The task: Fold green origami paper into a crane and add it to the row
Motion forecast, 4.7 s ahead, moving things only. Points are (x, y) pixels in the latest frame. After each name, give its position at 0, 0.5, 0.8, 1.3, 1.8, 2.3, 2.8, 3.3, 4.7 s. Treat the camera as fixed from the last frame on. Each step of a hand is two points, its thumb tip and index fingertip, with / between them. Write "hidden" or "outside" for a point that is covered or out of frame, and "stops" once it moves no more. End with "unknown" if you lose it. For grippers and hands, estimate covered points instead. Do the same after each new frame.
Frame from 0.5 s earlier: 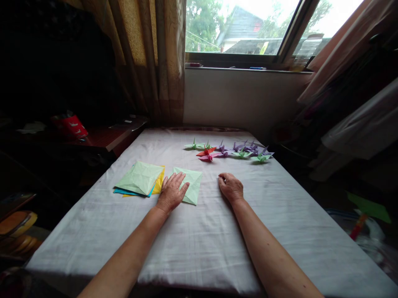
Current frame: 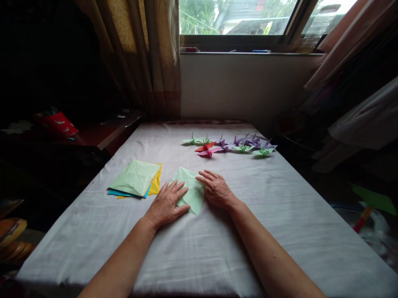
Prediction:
light green origami sheet: (188, 190) (188, 185) (187, 181) (183, 178) (184, 180) (183, 182) (181, 183) stops
left hand: (188, 206)/(188, 188) (184, 203)/(186, 187) (184, 200)/(185, 189) (172, 188)/(172, 176) (171, 188)/(172, 183) (169, 189)/(172, 184) (166, 196)/(173, 183) (164, 197)/(173, 184) (176, 196)/(178, 184)
right hand: (209, 190)/(196, 179) (211, 196)/(196, 184) (204, 188)/(199, 187) (201, 185)/(199, 177) (202, 184)/(199, 177) (201, 186)/(198, 184) (200, 186)/(197, 187) (200, 185)/(197, 187) (191, 188)/(190, 182)

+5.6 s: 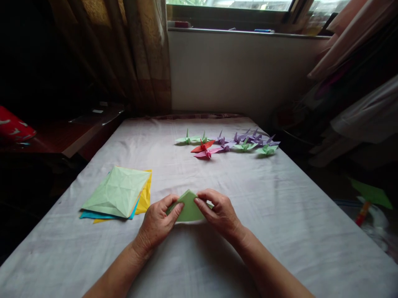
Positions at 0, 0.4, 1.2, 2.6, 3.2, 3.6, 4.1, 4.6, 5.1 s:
light green origami sheet: (188, 208) (189, 211) (189, 205) (193, 204) (188, 200) (186, 205) (183, 207) (197, 204) (197, 202)
left hand: (182, 205)/(184, 205) (181, 205)/(183, 211) (182, 208)/(188, 198) (184, 211)/(186, 200) (186, 212)/(186, 200) (162, 218)/(168, 207) (161, 216)/(167, 206) (155, 213)/(161, 200) (202, 239)/(201, 209)
right hand: (197, 199)/(194, 202) (195, 199)/(195, 206) (190, 190)/(193, 194) (217, 201)/(219, 180) (196, 246)/(189, 213) (216, 242)/(207, 214) (198, 238)/(194, 207) (212, 242)/(206, 212) (209, 247)/(203, 214)

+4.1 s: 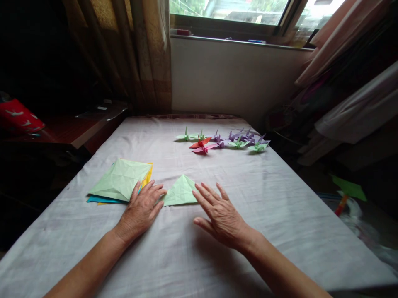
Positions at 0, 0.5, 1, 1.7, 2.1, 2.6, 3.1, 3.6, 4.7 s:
light green origami sheet: (182, 192) (194, 192) (194, 189) (196, 192) (192, 202) (197, 187) (188, 190) (191, 197) (179, 189)
left hand: (162, 201)/(167, 193) (157, 199)/(162, 188) (198, 220)/(197, 196) (192, 216)/(192, 192) (184, 203)/(184, 184) (182, 197)/(177, 178) (176, 201)/(185, 199) (172, 208)/(179, 210) (162, 201)/(169, 188)
right hand: (195, 217)/(191, 192) (207, 222)/(202, 198) (204, 226)/(199, 199) (209, 195)/(207, 188) (203, 203)/(203, 200) (215, 192)/(209, 192) (198, 210)/(195, 198) (209, 195)/(203, 193) (195, 183)/(193, 177)

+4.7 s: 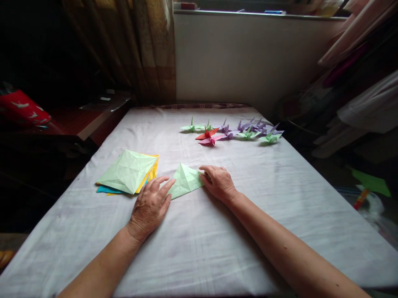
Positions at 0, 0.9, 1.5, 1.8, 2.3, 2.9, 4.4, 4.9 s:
light green origami sheet: (185, 181) (187, 179) (185, 183) (183, 183) (184, 182) (195, 169) (194, 167) (194, 174)
left hand: (168, 193)/(175, 180) (191, 208)/(188, 183) (175, 218)/(180, 195) (162, 225)/(169, 200) (158, 223)/(165, 202) (173, 196)/(176, 183) (182, 176)/(190, 176) (185, 187)/(191, 187)
right hand: (201, 175)/(199, 170) (193, 204)/(186, 188) (209, 201)/(203, 184) (209, 201)/(203, 184) (210, 200)/(204, 183) (194, 194)/(191, 176) (213, 174)/(216, 155) (212, 185)/(208, 185)

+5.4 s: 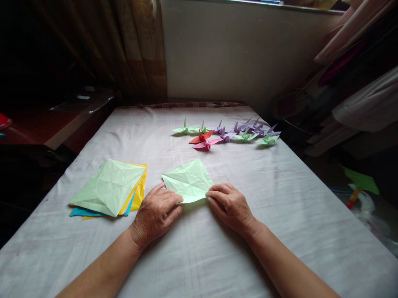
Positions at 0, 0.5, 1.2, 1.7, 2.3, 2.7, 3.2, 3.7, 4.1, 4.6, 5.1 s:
pale checked tablecloth: (188, 190) (188, 190) (188, 190) (187, 176) (187, 167) (188, 167) (188, 166) (190, 169) (190, 169) hidden hidden
left hand: (180, 204)/(183, 203) (181, 199)/(187, 193) (167, 167)/(169, 158) (165, 145)/(158, 135) (166, 140)/(160, 134) (163, 122)/(160, 119) (168, 115)/(163, 112) (169, 154)/(166, 143) (170, 185)/(166, 166) (169, 182)/(166, 159) (169, 181)/(168, 158)
right hand: (210, 197)/(204, 196) (211, 196)/(204, 196) (232, 165)/(228, 162) (236, 155)/(241, 148) (236, 151)/(240, 145) (235, 152)/(240, 145) (234, 151)/(239, 144) (236, 154)/(235, 146) (236, 132)/(232, 128) unknown

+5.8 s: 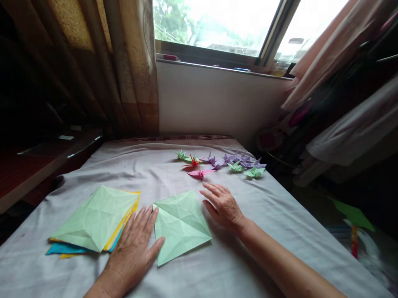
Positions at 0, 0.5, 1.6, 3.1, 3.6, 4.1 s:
light green origami sheet: (181, 223) (181, 223) (181, 223) (179, 245) (175, 258) (179, 252)
left hand: (159, 238)/(157, 210) (142, 281)/(143, 244) outside/(112, 275) outside outside outside
right hand: (207, 199)/(200, 192) (231, 229)/(227, 215) (236, 240)/(231, 225) outside (205, 295)/(197, 289) (202, 282)/(195, 257)

